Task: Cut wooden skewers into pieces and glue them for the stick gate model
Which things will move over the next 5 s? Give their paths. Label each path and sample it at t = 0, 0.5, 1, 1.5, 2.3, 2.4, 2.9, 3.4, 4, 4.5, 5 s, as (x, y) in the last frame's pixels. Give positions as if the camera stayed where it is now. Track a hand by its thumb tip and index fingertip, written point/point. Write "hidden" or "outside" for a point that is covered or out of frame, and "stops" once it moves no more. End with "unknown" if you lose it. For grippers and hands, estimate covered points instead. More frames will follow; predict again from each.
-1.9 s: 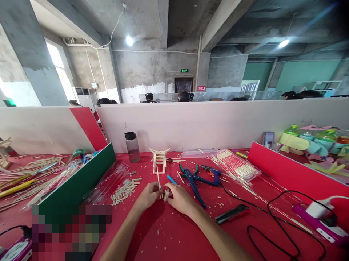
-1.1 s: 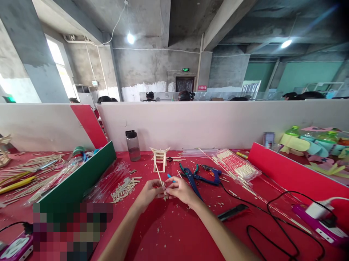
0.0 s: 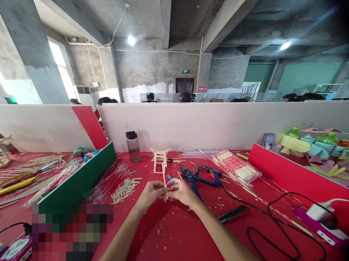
long wooden skewer: (164, 178) (172, 172) (174, 171) (173, 171) (174, 171) (175, 172) (177, 169) (176, 169) (176, 171) (174, 171) (174, 173)
left hand: (170, 187)/(167, 191) (171, 189)/(171, 184) (171, 188)/(173, 183) (170, 188)/(172, 182) (170, 189)/(172, 182) (170, 190)/(172, 183) (170, 183)/(168, 186) (172, 183)/(169, 184) (173, 186)/(172, 187) (174, 189)/(172, 191) (174, 190)/(171, 194)
right hand: (164, 195)/(167, 186) (169, 185)/(170, 181) (170, 183)/(171, 180) (170, 185)/(171, 184) (170, 184)/(170, 185) (170, 185)/(170, 185) (171, 180)/(172, 182) (169, 181)/(170, 183) (170, 181)/(170, 181) (169, 183)/(170, 185) (168, 185)/(169, 185)

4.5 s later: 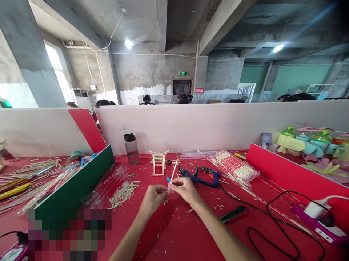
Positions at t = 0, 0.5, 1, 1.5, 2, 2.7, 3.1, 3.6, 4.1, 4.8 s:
long wooden skewer: (173, 173) (173, 175) (172, 176) (171, 176) (170, 176) (171, 176) (168, 177) (164, 176) (163, 178) (163, 179)
light blue pen: (168, 180) (168, 180) (168, 180) (168, 180) (168, 180) (168, 180) (168, 180) (168, 180) (173, 188) (177, 175)
left hand: (173, 191)/(172, 194) (173, 192)/(170, 197) (171, 188)/(166, 187) (174, 195)/(169, 192) (173, 195)/(170, 195) (173, 194)/(170, 195) (170, 191)/(167, 194) (167, 189)/(163, 193) stops
right hand: (168, 185)/(169, 187) (168, 188)/(168, 188) (168, 188)/(169, 189) (167, 189)/(168, 188) (166, 189)/(168, 187) (167, 188)/(169, 184) (171, 182)/(171, 180) (180, 186)/(179, 184) (178, 194)/(175, 183) (176, 176)/(176, 181)

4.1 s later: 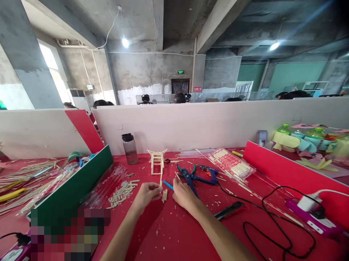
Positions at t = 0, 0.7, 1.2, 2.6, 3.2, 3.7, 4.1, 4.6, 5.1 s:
light blue pen: (169, 186) (174, 173) (171, 170) (177, 178) (177, 179) (177, 178) (177, 178) (176, 178) (181, 173)
right hand: (177, 192)/(174, 182) (174, 175)/(174, 180) (171, 175)/(171, 179) (167, 180)/(167, 180) (166, 181)/(166, 181) (167, 181)/(166, 181) (167, 181)/(166, 181) (166, 181)/(166, 180) (172, 173)/(171, 173)

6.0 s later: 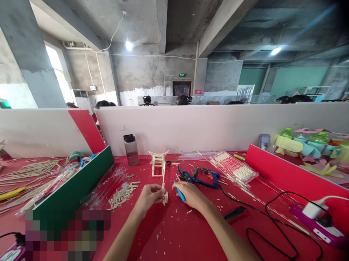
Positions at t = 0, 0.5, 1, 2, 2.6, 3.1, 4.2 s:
light blue pen: (181, 194) (179, 188) (180, 187) (182, 177) (180, 178) (180, 175) (170, 188)
clear pen cap: (175, 192) (170, 192) (168, 191) (166, 184) (166, 183) hidden hidden
right hand: (180, 193)/(172, 190) (169, 192)/(170, 187) (169, 191)/(170, 186) (176, 175)/(173, 179) (174, 181)/(175, 179) (177, 174)/(177, 176) (173, 188)/(172, 178)

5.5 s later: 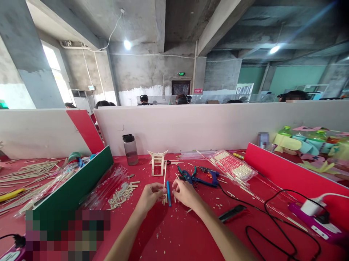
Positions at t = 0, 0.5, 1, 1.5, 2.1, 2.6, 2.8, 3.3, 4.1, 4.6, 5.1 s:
dark blue cutting pliers: (189, 178) (190, 182) (183, 176) (180, 188) (177, 189) (175, 189) (175, 189) (175, 189) (171, 188) (167, 188) (167, 187)
left hand: (168, 190)/(166, 189) (167, 187)/(165, 186) (166, 185)/(164, 174) (167, 188)/(167, 178) (167, 191)/(166, 179) (165, 191)/(166, 179) (165, 191)/(166, 179) (165, 191)/(166, 178) (162, 191)/(163, 177) (159, 191)/(163, 179) (158, 191)/(161, 179)
right hand: (174, 192)/(173, 189) (185, 191)/(194, 176) (184, 179)/(182, 174) (180, 190)/(179, 194) (178, 192)/(177, 196) (177, 191)/(177, 196) (177, 192)/(177, 197) (177, 192)/(177, 197) (175, 189)/(173, 190) (172, 190)/(177, 196) (171, 189)/(177, 196)

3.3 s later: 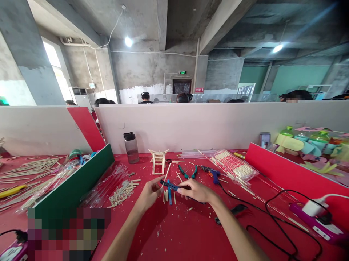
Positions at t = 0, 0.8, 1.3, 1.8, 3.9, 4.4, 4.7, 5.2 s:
long wooden skewer: (166, 175) (164, 175) (164, 175) (163, 174) (163, 179) (136, 189) stops
dark blue cutting pliers: (176, 188) (173, 186) (168, 186) (168, 186) (192, 179) stops
left hand: (166, 190)/(167, 177) (163, 189)/(164, 176) (160, 190)/(164, 177) (159, 190)/(162, 178) (159, 181)/(159, 178) unknown
right hand: (178, 191)/(178, 195) (176, 188)/(174, 189) (173, 188)/(178, 195) (172, 188)/(177, 194) (176, 195)/(175, 194) (178, 193)/(175, 193) (180, 193)/(175, 192) (174, 192)/(169, 194)

